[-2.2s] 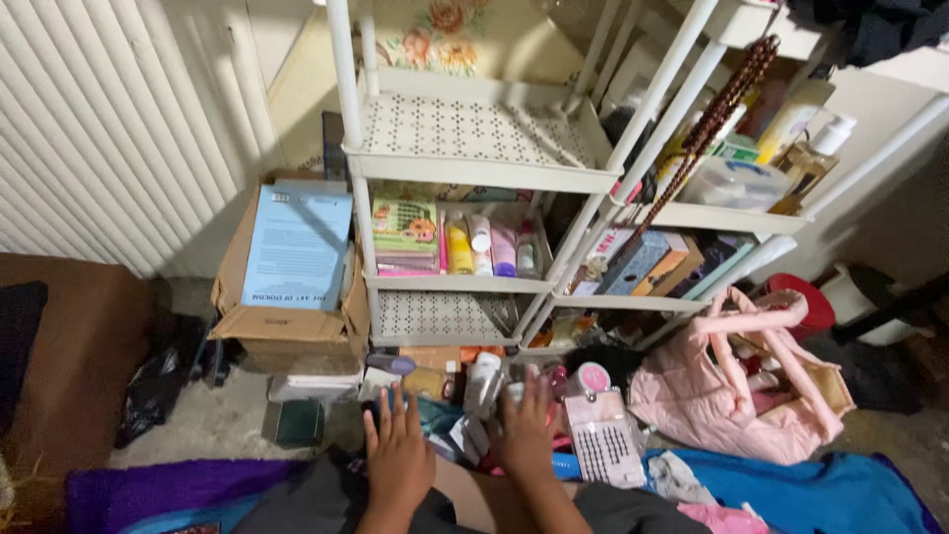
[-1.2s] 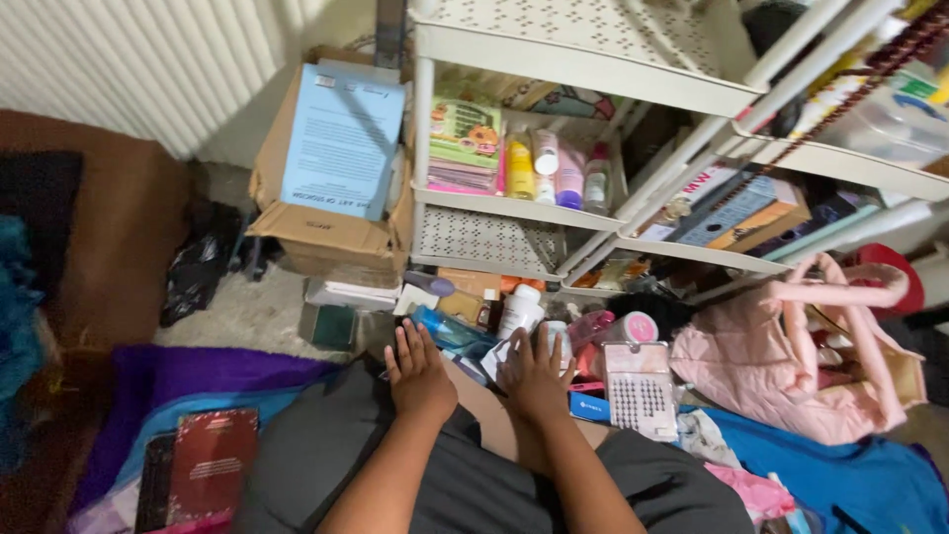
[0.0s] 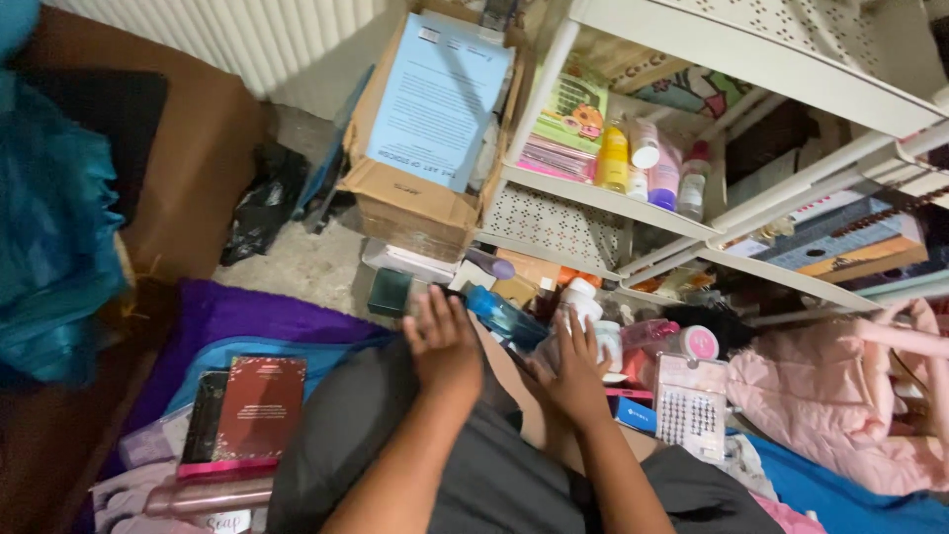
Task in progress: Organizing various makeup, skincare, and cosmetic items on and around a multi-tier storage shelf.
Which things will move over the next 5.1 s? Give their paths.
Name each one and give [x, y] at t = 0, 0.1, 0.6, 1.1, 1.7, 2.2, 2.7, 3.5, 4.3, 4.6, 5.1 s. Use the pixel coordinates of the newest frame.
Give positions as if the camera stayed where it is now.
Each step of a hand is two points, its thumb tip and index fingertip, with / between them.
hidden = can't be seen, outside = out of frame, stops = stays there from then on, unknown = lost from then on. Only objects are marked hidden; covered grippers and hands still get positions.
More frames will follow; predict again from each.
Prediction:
translucent blue bottle: [504, 317] [504, 317] [524, 316] [531, 316] [567, 329] [549, 333] stops
left hand: [459, 342]/[446, 296] [447, 343]/[432, 288] [419, 336]/[406, 297] [452, 346]/[447, 301] [491, 357]/[499, 304] [498, 356]/[510, 305] [499, 354]/[514, 304] [452, 371]/[429, 314] [248, 507]/[176, 470] [126, 523]/[49, 503] outside/[51, 505]
right hand: [529, 365]/[559, 313] [534, 351]/[556, 307] [534, 358]/[555, 329] [533, 355]/[558, 309] [553, 341]/[575, 312] [605, 347]/[626, 336] [589, 351]/[633, 329] [558, 345]/[607, 297] [308, 457]/[304, 394] [210, 488]/[174, 420] [227, 497]/[193, 494]

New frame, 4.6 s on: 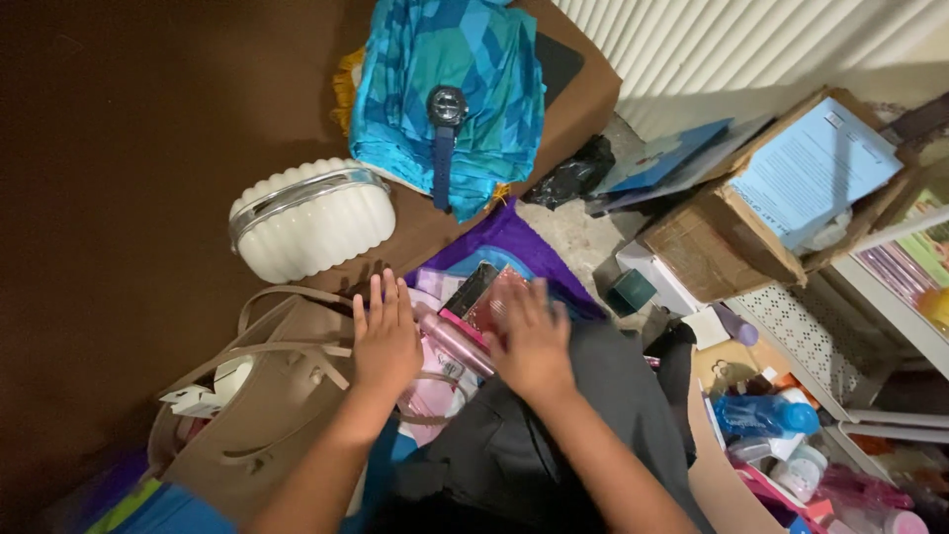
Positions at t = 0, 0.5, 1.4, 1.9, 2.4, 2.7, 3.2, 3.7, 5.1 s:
metallic pink spray bottle: [455, 343] [443, 345] [591, 289] [902, 415] outside outside outside outside [738, 312]
left hand: [417, 324]/[397, 279] [420, 343]/[388, 282] [575, 357]/[555, 301] [831, 459]/[869, 394] [867, 411]/[900, 366] [821, 402]/[847, 361] [906, 383]/[939, 339] [832, 359]/[850, 316] [732, 344]/[762, 303]
right hand: [490, 339]/[503, 280] [462, 355]/[445, 337] [587, 307]/[609, 270] [897, 450]/[916, 440] outside outside outside outside [756, 303]/[759, 298]

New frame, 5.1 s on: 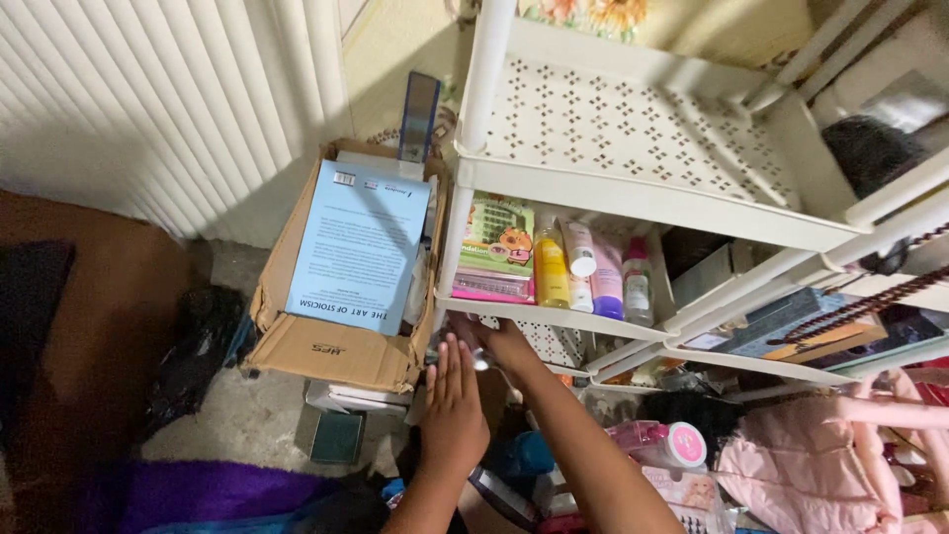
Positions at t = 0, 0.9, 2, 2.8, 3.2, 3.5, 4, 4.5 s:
metallic pink spray bottle: [469, 340] [650, 283] hidden hidden hidden hidden hidden hidden
dark red and black flat packs: hidden hidden hidden outside outside [195, 511] [247, 473] outside
left hand: [465, 404]/[458, 347] [553, 455]/[544, 387] outside outside outside outside outside outside
right hand: [472, 326]/[477, 310] [624, 312]/[639, 284] outside [247, 531]/[258, 454] outside/[157, 531] [205, 498]/[215, 466] [265, 458]/[271, 431] outside/[200, 499]

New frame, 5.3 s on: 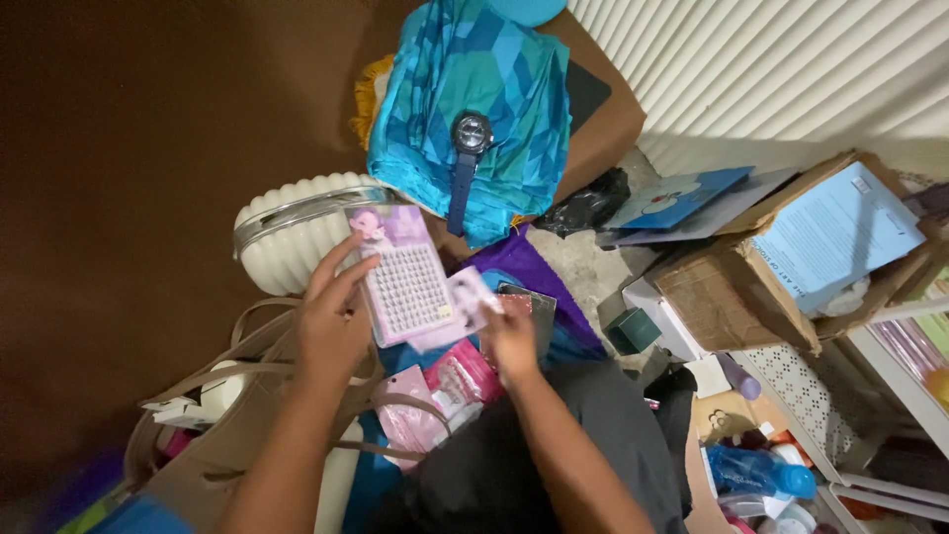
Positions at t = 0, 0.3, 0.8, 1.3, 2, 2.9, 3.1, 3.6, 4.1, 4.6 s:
lilac box of lash clusters: [400, 274] [428, 284] [479, 346] [499, 301] [499, 306] hidden hidden hidden hidden hidden
pink false eyelash tray: [463, 307] [563, 368] [534, 383] [544, 330] [565, 346] outside outside outside outside outside
hot pink soap pouch: [461, 380] [461, 380] [461, 380] [461, 380] [451, 357] [827, 524] outside outside [947, 362] [935, 337]
left hand: [374, 287]/[377, 257] [384, 291]/[404, 264] [471, 354]/[485, 333] [456, 310]/[458, 297] [439, 334]/[436, 328] outside/[796, 470] outside/[854, 511] [843, 493]/[830, 459] [906, 396]/[907, 359] [837, 395]/[844, 368]
right hand: [485, 307]/[483, 305] [577, 306]/[567, 301] [538, 313]/[531, 313] [534, 318]/[530, 305] [551, 323]/[543, 303] outside/[857, 516] outside outside outside outside

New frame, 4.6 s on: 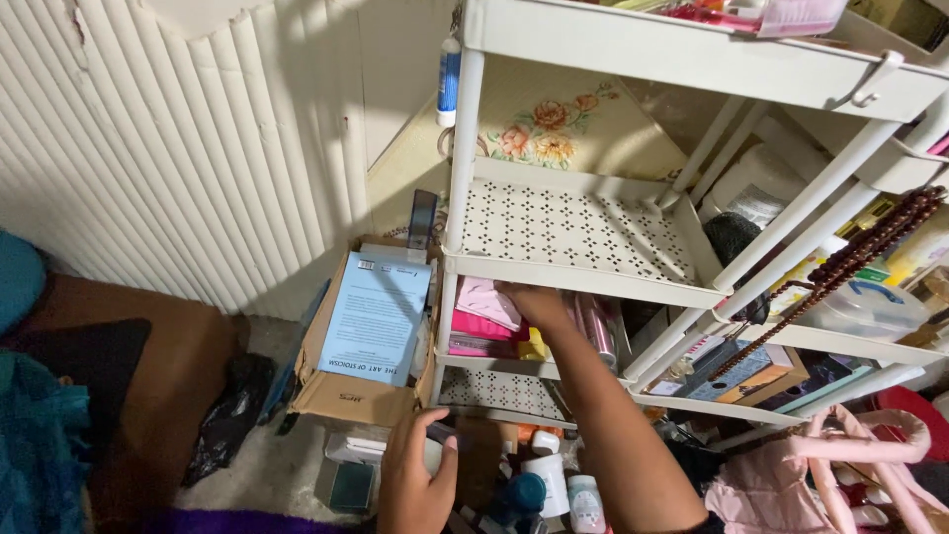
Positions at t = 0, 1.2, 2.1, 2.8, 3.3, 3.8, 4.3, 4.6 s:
lilac box of lash clusters: hidden hidden [509, 445] [627, 516] [493, 403] [498, 410] [517, 412] hidden
pink false eyelash tray: [486, 301] [485, 301] [554, 435] outside [460, 463] [460, 466] [472, 464] [464, 468]
hot pink soap pouch: [477, 325] [483, 336] outside outside [411, 495] [481, 512] [398, 449] [384, 454]
left hand: [451, 440]/[441, 412] [425, 484]/[421, 455] [417, 491]/[428, 469] outside/[540, 493] [457, 483]/[438, 436] [454, 481]/[439, 428] [468, 481]/[451, 427] [464, 487]/[440, 433]
right hand: [498, 286]/[505, 272] [495, 293]/[499, 298] [565, 460]/[577, 428] outside/[614, 506] [558, 429]/[563, 396] [517, 338]/[521, 320] [516, 311]/[524, 308] [505, 298]/[503, 311]

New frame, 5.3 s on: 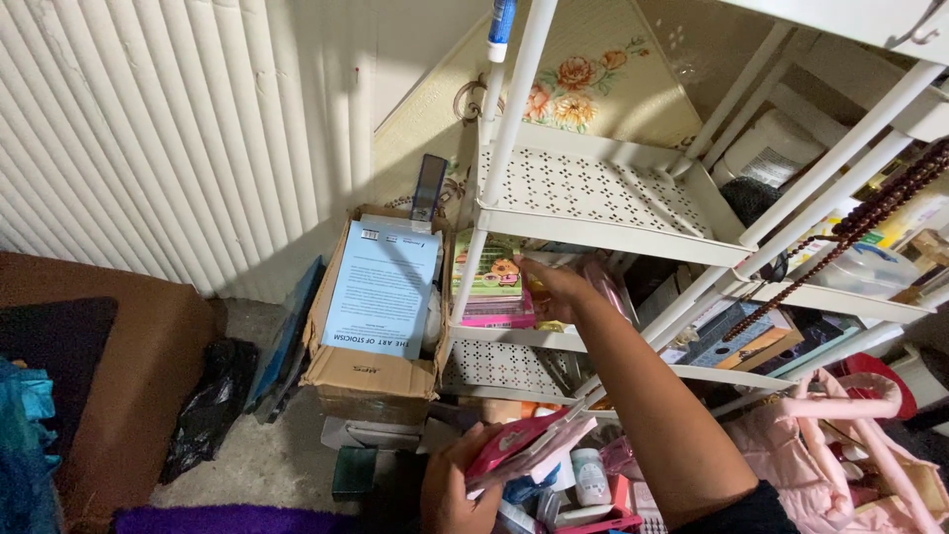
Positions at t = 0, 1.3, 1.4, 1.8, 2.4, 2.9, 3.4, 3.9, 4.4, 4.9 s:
pink false eyelash tray: [537, 451] [507, 480] [507, 472] [522, 487] [572, 393] [544, 309] [548, 303] [560, 433] outside outside
hot pink soap pouch: [509, 442] outside outside outside [555, 487] [556, 372] [559, 358] [512, 429] outside outside
green-topped stack of cosmetic boxes: [491, 279] [579, 466] [580, 469] [583, 488] [623, 405] [555, 398] [559, 377] [647, 468] outside outside
left hand: [500, 472]/[483, 433] [503, 499]/[507, 462] [504, 493]/[502, 456] [526, 506]/[502, 454] [573, 411]/[535, 358] [540, 315]/[505, 307] [532, 318]/[502, 289] [557, 448]/[536, 403] outside/[683, 522] outside
right hand: [518, 257]/[516, 279] [569, 516]/[604, 457] [572, 521]/[605, 460] [596, 512]/[592, 471] [597, 439]/[619, 384] [572, 318]/[549, 327] [577, 293]/[552, 297] [578, 473]/[604, 395] outside outside

